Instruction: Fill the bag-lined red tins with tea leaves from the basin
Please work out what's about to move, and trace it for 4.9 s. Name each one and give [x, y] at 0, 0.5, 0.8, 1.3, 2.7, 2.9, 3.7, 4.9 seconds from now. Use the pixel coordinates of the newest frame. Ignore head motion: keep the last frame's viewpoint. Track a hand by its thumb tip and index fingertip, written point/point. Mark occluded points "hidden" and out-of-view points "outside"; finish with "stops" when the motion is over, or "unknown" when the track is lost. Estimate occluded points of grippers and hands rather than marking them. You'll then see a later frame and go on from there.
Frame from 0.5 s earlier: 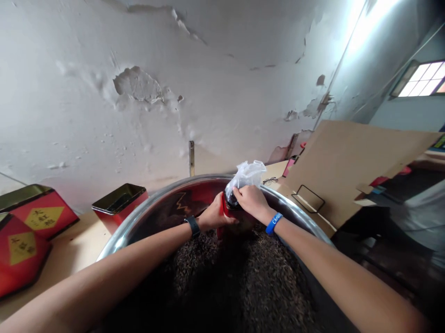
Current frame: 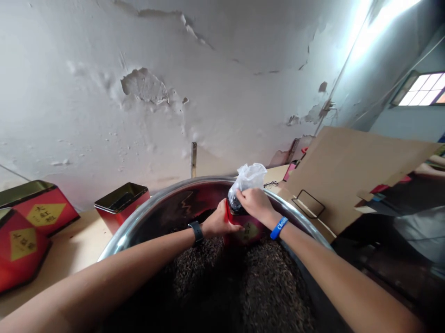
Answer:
red tea tin: [242, 225] [233, 219] [233, 220] [233, 223] [230, 223] [230, 223] [233, 222] [240, 227]
translucent plastic liner bag: [248, 181] [238, 193] [235, 194] [242, 206] [234, 197] [233, 194] [232, 194] [237, 196]
left hand: [243, 230]/[235, 198] [225, 225]/[224, 191] [233, 204]/[236, 185] [237, 208]/[235, 208] [226, 199]/[227, 191] [224, 191]/[221, 195] [229, 191]/[234, 186] [242, 209]/[240, 194]
right hand: [237, 188]/[243, 201] [245, 188]/[243, 177] [242, 191]/[238, 192] [249, 200]/[250, 208] [226, 204]/[225, 205] unknown

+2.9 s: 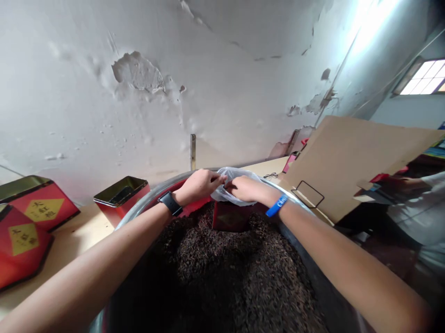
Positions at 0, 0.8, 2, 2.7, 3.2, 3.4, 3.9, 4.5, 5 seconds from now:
red tea tin: [232, 214] [236, 214] [242, 217] [229, 219] [229, 217] [229, 219] [233, 220] stops
translucent plastic liner bag: [235, 186] [234, 186] [238, 188] [228, 188] [232, 188] [234, 189] [233, 179] [235, 181] [238, 175]
left hand: [225, 183]/[222, 187] [231, 183]/[235, 177] [243, 200]/[241, 186] [219, 191]/[221, 192] [230, 189]/[231, 190] [233, 197]/[234, 187] [231, 187]/[234, 188] [235, 211]/[232, 186] [239, 210]/[235, 187]

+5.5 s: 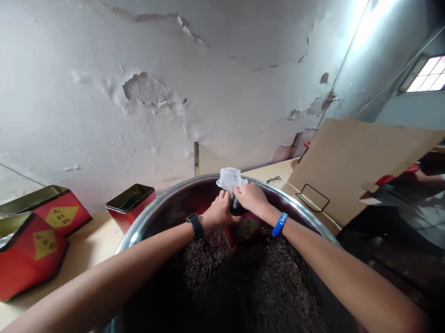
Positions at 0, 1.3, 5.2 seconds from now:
red tea tin: [243, 226] [228, 225] [235, 212]
translucent plastic liner bag: [231, 182] [228, 181] [235, 209]
left hand: [242, 220]/[237, 195] [227, 192]/[227, 194] [228, 234]/[219, 213]
right hand: [234, 187]/[240, 196] [230, 195]/[233, 203] unknown

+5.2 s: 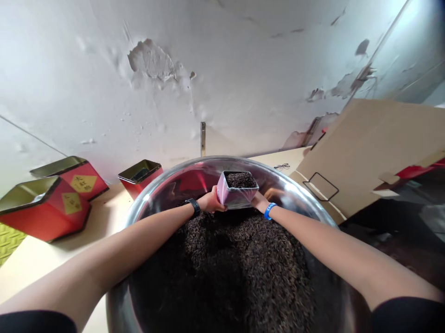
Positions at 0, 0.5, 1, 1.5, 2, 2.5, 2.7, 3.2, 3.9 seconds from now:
red tea tin: [236, 191] [239, 191] [240, 201] [242, 180] [244, 175] [235, 175] [227, 180] [219, 183] [207, 190]
translucent plastic liner bag: [237, 189] [239, 188] [244, 207] [248, 192] [249, 185] [237, 175] [229, 173] [223, 173] [221, 173]
left hand: [228, 210]/[221, 191] [228, 206]/[225, 177] [230, 209]/[247, 194] [225, 191]/[253, 201] [228, 186]/[256, 190] [223, 189]/[224, 160] [223, 185]/[215, 162] [220, 178]/[212, 158] [214, 164]/[213, 167]

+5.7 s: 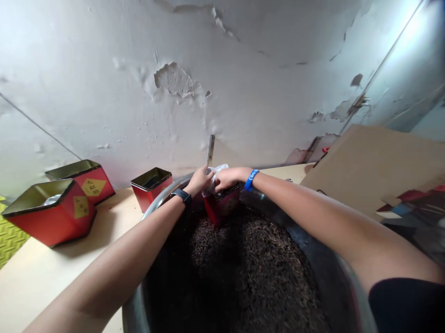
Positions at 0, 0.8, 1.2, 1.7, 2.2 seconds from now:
translucent plastic liner bag: [216, 178] [220, 180] [224, 176] [225, 183] [224, 190]
left hand: [215, 171]/[212, 174] [213, 165]/[212, 163] [225, 192]/[222, 186] [216, 194]/[212, 189] [209, 206]/[208, 205]
right hand: [215, 189]/[219, 186] [253, 190]/[247, 185] [244, 183]/[241, 183] [243, 199]/[241, 198] [243, 204]/[239, 202]

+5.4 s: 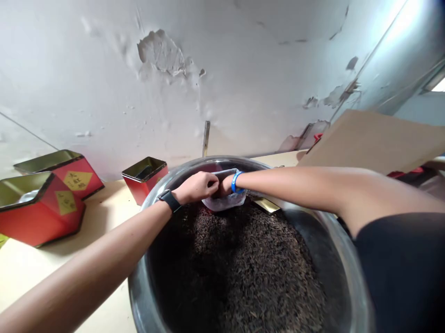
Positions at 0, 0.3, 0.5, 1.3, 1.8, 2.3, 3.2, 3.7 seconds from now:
red tea tin: [222, 196] [222, 196] [225, 193] [229, 198] [231, 199] [234, 202] [232, 200] [229, 199]
translucent plastic liner bag: [224, 194] [226, 196] [226, 188] [232, 197] [234, 198] [236, 201] [233, 200] [229, 200]
handful of dark tea leaves: hidden hidden hidden hidden hidden hidden [228, 247] [231, 184]
left hand: [216, 187]/[215, 193] [217, 183]/[222, 185] [214, 180]/[224, 175] [229, 188]/[234, 189] [229, 185]/[233, 187] [241, 188]/[240, 191] [241, 185]/[236, 188] [235, 174]/[233, 183]

